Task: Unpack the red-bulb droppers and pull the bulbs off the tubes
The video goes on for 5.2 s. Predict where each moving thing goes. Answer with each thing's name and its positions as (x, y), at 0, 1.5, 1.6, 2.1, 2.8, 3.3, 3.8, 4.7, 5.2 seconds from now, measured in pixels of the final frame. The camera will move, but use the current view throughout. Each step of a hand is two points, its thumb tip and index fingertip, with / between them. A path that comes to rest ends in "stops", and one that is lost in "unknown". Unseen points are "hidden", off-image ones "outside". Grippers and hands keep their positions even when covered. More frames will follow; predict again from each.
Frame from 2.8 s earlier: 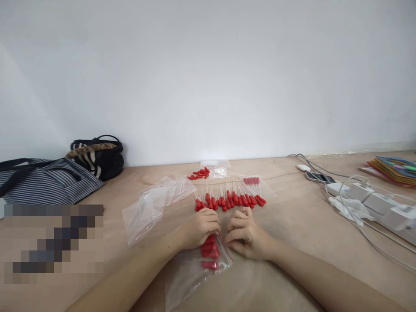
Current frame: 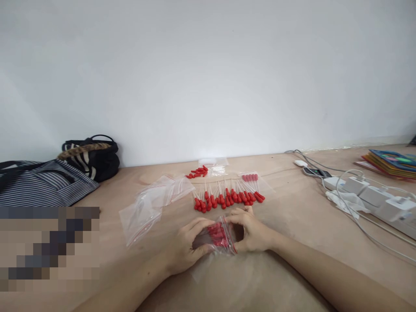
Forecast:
red-bulb droppers, small bunch: (221, 234) (246, 205) (251, 191) (230, 197) hidden hidden hidden hidden hidden
left hand: (214, 248)/(217, 227) (208, 246)/(212, 234) stops
right hand: (229, 254)/(221, 230) (248, 204)/(248, 202) (253, 191)/(254, 189) (229, 192)/(227, 197) (225, 236)/(223, 232) (223, 244)/(219, 234) (224, 245)/(224, 238) (228, 246)/(224, 235) (228, 243)/(226, 233)

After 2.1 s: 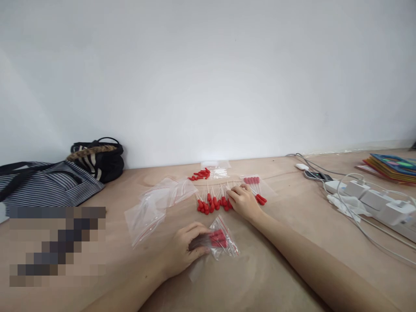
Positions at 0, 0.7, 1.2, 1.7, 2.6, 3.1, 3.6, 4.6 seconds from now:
red-bulb droppers, small bunch: hidden hidden (221, 236) (223, 238) (225, 236) (226, 236) (234, 225) (222, 200)
right hand: (231, 194)/(229, 199) (228, 237)/(226, 233) (226, 245)/(222, 235) (227, 246)/(227, 240) (231, 247)/(227, 236) (231, 244)/(229, 234) (239, 229)/(236, 225) (225, 203)/(219, 202)

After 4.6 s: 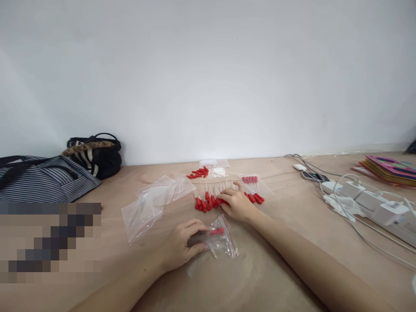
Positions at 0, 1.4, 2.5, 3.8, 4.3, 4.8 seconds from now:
clear zip bag: (214, 243) (202, 238) (140, 205) (151, 203) stops
clear zip bag: (256, 185) (256, 185) (256, 185) (260, 179) (202, 229) (201, 251)
red-bulb dropper: (216, 232) (253, 184) hidden hidden hidden hidden
left hand: (207, 246)/(211, 234) (199, 246)/(194, 230) (161, 203)/(161, 195) (194, 210)/(196, 212) (201, 213)/(205, 206) (212, 239)/(221, 230)
right hand: (223, 202)/(217, 201) (259, 187)/(258, 187) (264, 186)/(268, 186) (270, 179)/(271, 182) (224, 233)/(230, 235) (226, 237)/(225, 242)

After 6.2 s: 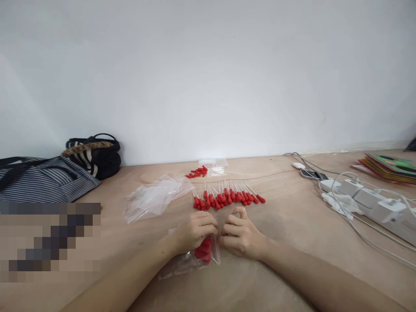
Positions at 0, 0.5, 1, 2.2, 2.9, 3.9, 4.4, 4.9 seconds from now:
clear zip bag: (194, 254) (198, 249) (206, 245) (213, 241) (217, 239) (215, 236) stops
red-bulb droppers, small bunch: hidden hidden hidden (215, 234) (220, 230) (233, 226) (268, 179) (255, 194)
left hand: (212, 227)/(216, 238) (209, 224)/(214, 235) (197, 253)/(205, 227) (203, 236)/(210, 231) (204, 236)/(211, 232) (202, 234)/(208, 229) stops
right hand: (222, 235)/(223, 243) (226, 233)/(228, 242) (224, 238)/(225, 243) (212, 249)/(212, 229) (227, 233)/(223, 232) (233, 235)/(229, 230) (269, 182)/(268, 180) (254, 190)/(255, 196)

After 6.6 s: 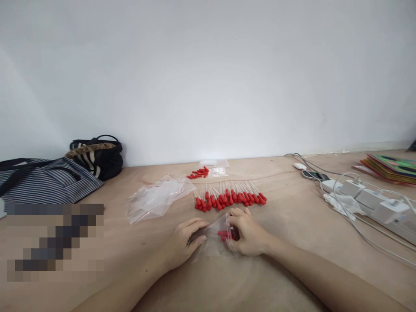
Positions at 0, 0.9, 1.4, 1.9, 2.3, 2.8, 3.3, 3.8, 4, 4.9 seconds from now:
clear zip bag: (214, 241) (212, 240) (176, 226) (159, 198) (150, 197) (155, 197) stops
red-bulb droppers, small bunch: (223, 235) (245, 232) (262, 189) (261, 195) (261, 196) hidden hidden hidden hidden hidden
left hand: (203, 236)/(211, 228) (197, 238)/(202, 221) (174, 223)/(164, 216) (160, 198)/(158, 188) (171, 197)/(169, 187) (226, 215)/(228, 197) (217, 209)/(215, 200) (218, 204)/(219, 200) (214, 200)/(213, 201) (209, 214)/(213, 215)
right hand: (226, 240)/(229, 237) (248, 241)/(248, 235) (262, 191)/(265, 198) (262, 193)/(264, 198) (261, 192)/(264, 194) (234, 207)/(235, 197) (230, 202)/(232, 201) (228, 204)/(226, 201) (229, 202)/(227, 201) (222, 211)/(219, 210)

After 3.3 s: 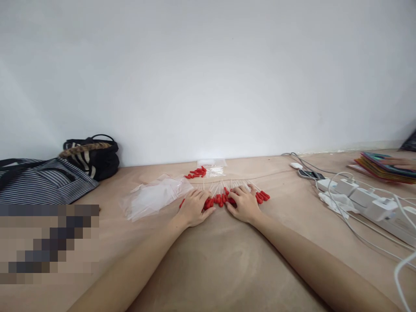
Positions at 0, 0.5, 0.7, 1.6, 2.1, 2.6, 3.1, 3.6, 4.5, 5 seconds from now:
red-bulb dropper: hidden hidden hidden (205, 212) (204, 217) (209, 223) (196, 216) (168, 201) stops
red-bulb dropper: hidden hidden hidden (214, 198) (214, 198) (214, 198) (214, 198) (214, 198) (214, 198) (212, 210)
left hand: (215, 208)/(212, 200) (216, 204)/(217, 200) (212, 200)/(211, 200) (206, 214)/(210, 215) (204, 219)/(206, 219) (205, 225)/(206, 231) (198, 217)/(200, 217) (168, 202)/(169, 196) (188, 213)/(191, 212) (212, 214)/(213, 219)
right hand: (228, 202)/(229, 201) (225, 204)/(224, 201) (226, 202)/(225, 201) (220, 211)/(217, 211) (219, 218)/(217, 211) (219, 220)/(222, 223) (231, 207)/(228, 210) (220, 191)/(220, 193) (217, 203)/(222, 207) (211, 219)/(216, 224)

